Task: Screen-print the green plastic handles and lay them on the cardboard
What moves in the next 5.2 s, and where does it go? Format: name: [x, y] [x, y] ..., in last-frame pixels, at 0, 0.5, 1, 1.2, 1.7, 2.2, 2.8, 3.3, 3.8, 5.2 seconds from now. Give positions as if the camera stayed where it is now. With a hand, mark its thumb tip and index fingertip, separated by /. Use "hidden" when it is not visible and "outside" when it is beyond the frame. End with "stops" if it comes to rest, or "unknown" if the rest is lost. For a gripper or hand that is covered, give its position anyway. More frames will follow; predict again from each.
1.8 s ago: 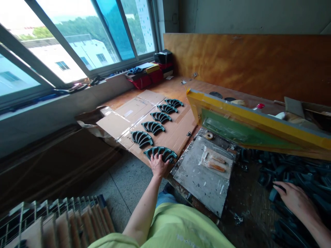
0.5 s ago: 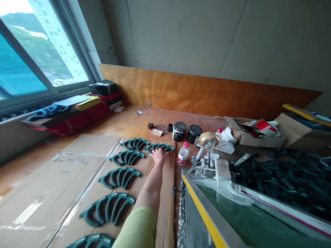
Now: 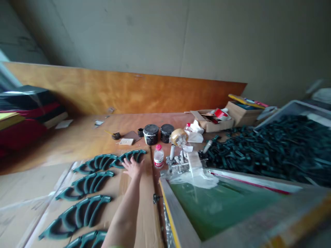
yellow-edged screen printing frame: [228, 203] [228, 203] [228, 203] [228, 203] [228, 203] outside [208, 247] [208, 247] outside [295, 243]
small ink squeegee: [194, 162] [194, 162] [194, 162] [194, 162] [194, 162] [194, 162] [195, 180] [211, 214] [205, 203] hidden
green plastic handle: hidden hidden [238, 178] [210, 214] [202, 209] hidden hidden hidden hidden outside
left hand: [143, 160]/[133, 158] [137, 224]/[134, 220] outside outside [153, 238]/[146, 228] outside/[168, 235] outside/[163, 238] outside/[164, 240] outside/[165, 243] [159, 245]/outside

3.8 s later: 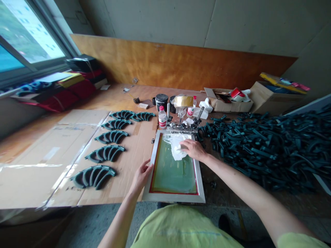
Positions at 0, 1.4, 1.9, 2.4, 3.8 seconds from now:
yellow-edged screen printing frame: [175, 166] [186, 120] [186, 120] [178, 157] [174, 165]
small ink squeegee: [182, 146] hidden hidden [183, 127] [182, 132]
left hand: [154, 164]/[152, 160] [150, 162]/[145, 170] [143, 128]/[148, 131] [141, 146]/[148, 146] [152, 162]/[150, 157]
right hand: [182, 149]/[178, 145] [235, 162]/[230, 163] [193, 155]/[188, 150] unknown

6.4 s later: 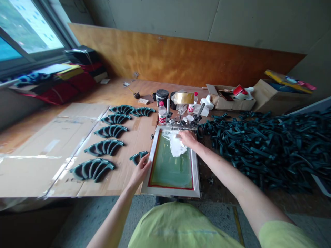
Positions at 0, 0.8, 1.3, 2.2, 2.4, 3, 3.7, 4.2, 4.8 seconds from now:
yellow-edged screen printing frame: [173, 161] [172, 161] [179, 115] [176, 115] [176, 115] [174, 148] [172, 160] [172, 161] [178, 120]
small ink squeegee: [179, 135] [180, 130] hidden hidden hidden [181, 121] [182, 147] [183, 149] hidden
green plastic handle: hidden hidden [181, 149] [129, 165] stops
green plastic handle: hidden hidden hidden [228, 169] [189, 151] hidden hidden hidden [182, 149]
left hand: [151, 161]/[149, 155] [151, 159]/[148, 153] [139, 113]/[148, 118] [134, 163]/[133, 171] [139, 139]/[140, 144] [140, 137]/[148, 139] [151, 161]/[150, 156] [151, 160]/[150, 156] [139, 114]/[149, 120]
right hand: [182, 140]/[179, 139] [181, 135]/[177, 125] [188, 149]/[188, 145] [231, 167]/[227, 167] [193, 156]/[192, 153] [191, 148]/[188, 143] [188, 149]/[183, 151] [185, 151]/[182, 151] [193, 142]/[194, 138]

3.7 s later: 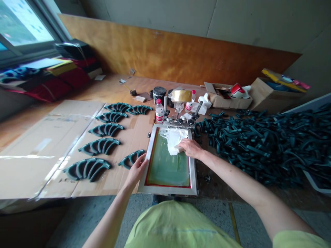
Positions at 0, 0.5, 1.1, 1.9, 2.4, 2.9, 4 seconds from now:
yellow-edged screen printing frame: [170, 158] [169, 159] [175, 118] [151, 111] [151, 111] [170, 147] [170, 159]
small ink squeegee: [179, 145] [180, 148] hidden hidden hidden [183, 120] [180, 149]
green plastic handle: hidden hidden [179, 147] [122, 175] [123, 170] stops
left hand: [148, 160]/[147, 155] [148, 159]/[147, 155] [135, 112]/[145, 117] [124, 174]/[124, 179] [132, 138]/[134, 141] [135, 135]/[143, 137] [148, 159]/[146, 155]
right hand: [185, 147]/[180, 149] [182, 149]/[179, 149] [191, 140]/[192, 136] [227, 171]/[223, 172] [188, 149]/[183, 146] unknown

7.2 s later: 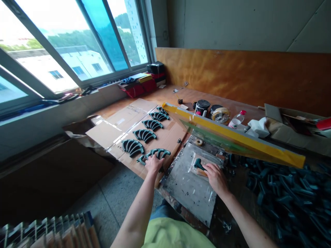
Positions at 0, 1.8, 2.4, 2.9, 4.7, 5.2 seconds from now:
yellow-edged screen printing frame: [225, 138] [191, 172] [189, 173] [189, 173] [206, 131] [192, 168]
small ink squeegee: hidden [213, 141] [202, 162] [202, 168] hidden [212, 139]
green plastic handle: [166, 153] [181, 126] stops
green plastic handle: [161, 153] [177, 125] stops
green plastic handle: [156, 153] [173, 124] stops
green plastic handle: [149, 155] [169, 123] stops
green plastic handle: [143, 160] [165, 123] stops
green plastic handle: [200, 165] hidden hidden hidden [165, 155] [165, 155]
left hand: [164, 158]/[157, 158] [169, 148]/[173, 149] [171, 160]/[172, 156] [171, 159]/[172, 157] [170, 136]/[171, 140] [166, 140]/[171, 144]
right hand: [206, 170]/[200, 166] [227, 164]/[225, 157] [208, 167]/[203, 166] [204, 169]/[199, 168] [214, 170]/[212, 166] [222, 165]/[220, 159]

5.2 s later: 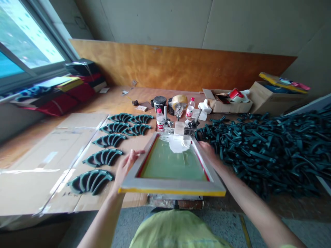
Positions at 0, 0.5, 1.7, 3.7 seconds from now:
yellow-edged screen printing frame: [173, 163] [173, 169] [177, 130] [146, 148]
small ink squeegee: [179, 129] [179, 145] hidden [176, 127]
left hand: [136, 151]/[144, 152] [149, 169]/[148, 164] [137, 126]/[146, 129] unknown
right hand: [194, 146]/[191, 143] [182, 148]/[180, 149] [192, 144]/[193, 143] [204, 124]/[204, 122]

